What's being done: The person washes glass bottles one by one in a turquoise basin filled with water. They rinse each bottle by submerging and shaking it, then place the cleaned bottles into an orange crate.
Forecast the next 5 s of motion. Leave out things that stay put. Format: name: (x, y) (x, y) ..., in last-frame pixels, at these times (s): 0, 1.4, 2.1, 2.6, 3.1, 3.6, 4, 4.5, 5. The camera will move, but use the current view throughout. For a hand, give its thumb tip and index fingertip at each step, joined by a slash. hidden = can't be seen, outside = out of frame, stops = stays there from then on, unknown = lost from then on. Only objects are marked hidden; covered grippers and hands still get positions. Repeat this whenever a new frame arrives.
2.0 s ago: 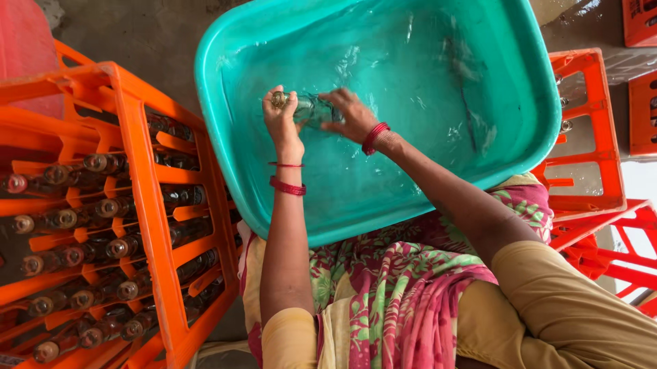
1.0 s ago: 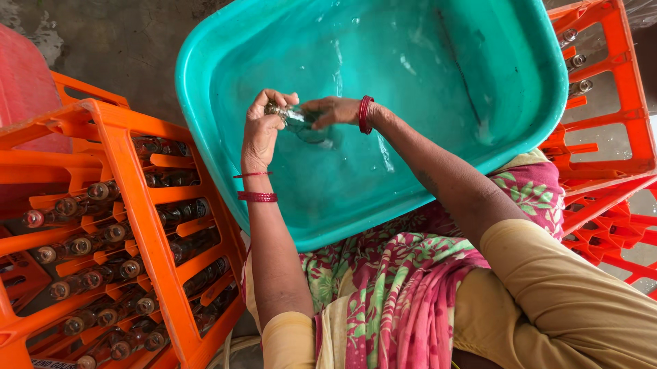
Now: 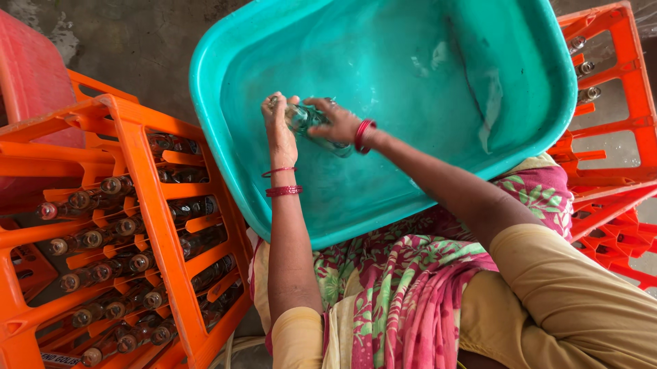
clear glass bottle with blue and white label: (315, 125) (305, 142) (311, 130) (340, 134) (334, 142) (391, 98) (442, 91) (448, 100) (448, 101)
left hand: (280, 98)/(281, 92) (272, 115)/(257, 117) (285, 107)/(275, 103) (304, 102)/(303, 101) (300, 125)/(297, 114) (292, 135)/(286, 122) (279, 125)/(277, 111) (289, 128)/(287, 115) (291, 126)/(288, 114)
right hand: (312, 129)/(307, 103) (319, 155)/(295, 134) (304, 141)/(299, 112) (337, 117)/(336, 106) (334, 155)/(329, 118) (383, 104)/(371, 85) (415, 112)/(405, 68) (423, 122)/(416, 74) (421, 123)/(415, 77)

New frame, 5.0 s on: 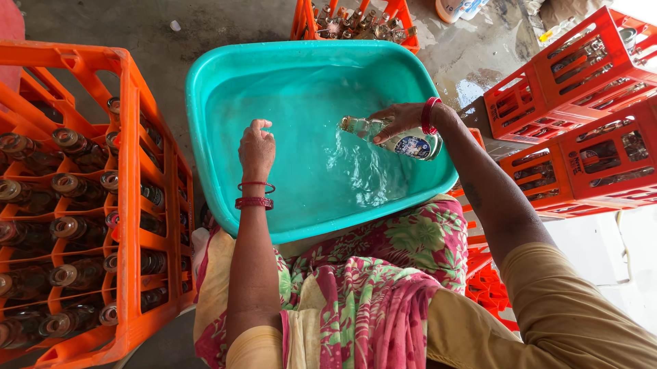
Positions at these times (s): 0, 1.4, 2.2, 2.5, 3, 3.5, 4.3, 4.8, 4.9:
clear glass bottle with blue and white label: (393, 136) (396, 131) (399, 128) (395, 124) (318, 107) (348, 123) (377, 134) (384, 128) (386, 127)
left hand: (268, 135)/(267, 125) (267, 134)/(267, 124) (266, 134)/(267, 124) (295, 138)/(289, 122) (343, 145)/(316, 119) (281, 123)/(277, 108) (279, 123)/(280, 114) stops
right hand: (376, 144)/(370, 120) (376, 134)/(374, 113) (377, 130)/(375, 115) (373, 124)/(365, 106) (320, 98)/(327, 72) (335, 114)/(327, 93) (358, 128)/(350, 108) (363, 122)/(355, 104) (365, 121)/(357, 103)

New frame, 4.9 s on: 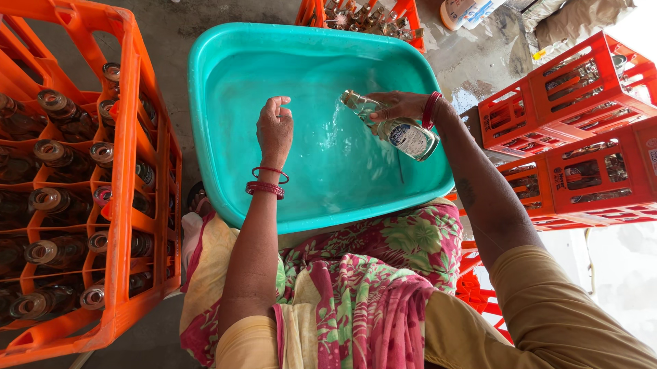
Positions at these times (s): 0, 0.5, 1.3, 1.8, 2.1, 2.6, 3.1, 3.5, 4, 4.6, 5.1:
clear glass bottle with blue and white label: (393, 126) (397, 124) (398, 121) (401, 121) (404, 121) (407, 118) (406, 115) (403, 113) (389, 114) (357, 118) (312, 119)
left hand: (286, 111)/(287, 101) (287, 112)/(288, 102) (287, 112)/(288, 101) (287, 113)/(288, 102) (287, 113)/(288, 102) (287, 113)/(288, 102) (288, 113)/(289, 101) (287, 112)/(288, 102) (300, 112)/(301, 107) (319, 113)/(316, 108) (281, 121)/(272, 109)
right hand: (374, 117)/(365, 98) (377, 114)/(370, 95) (379, 114)/(371, 94) (381, 116)/(374, 96) (383, 116)/(377, 95) (385, 112)/(380, 90) (383, 113)/(376, 89) (380, 112)/(370, 92) (362, 127)/(352, 104) (347, 140)/(327, 96) (406, 178)/(407, 169)

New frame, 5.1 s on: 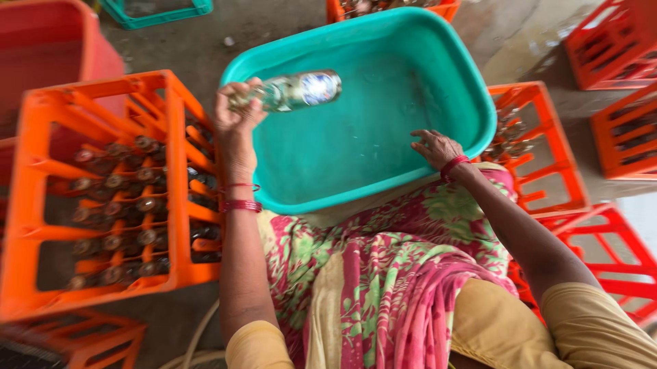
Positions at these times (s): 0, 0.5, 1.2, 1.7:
clear glass bottle with blue and white label: (287, 93) (153, 80) (69, 109) (75, 108)
left hand: (254, 101)/(242, 90) (88, 97)/(82, 96) outside (6, 76)/outside

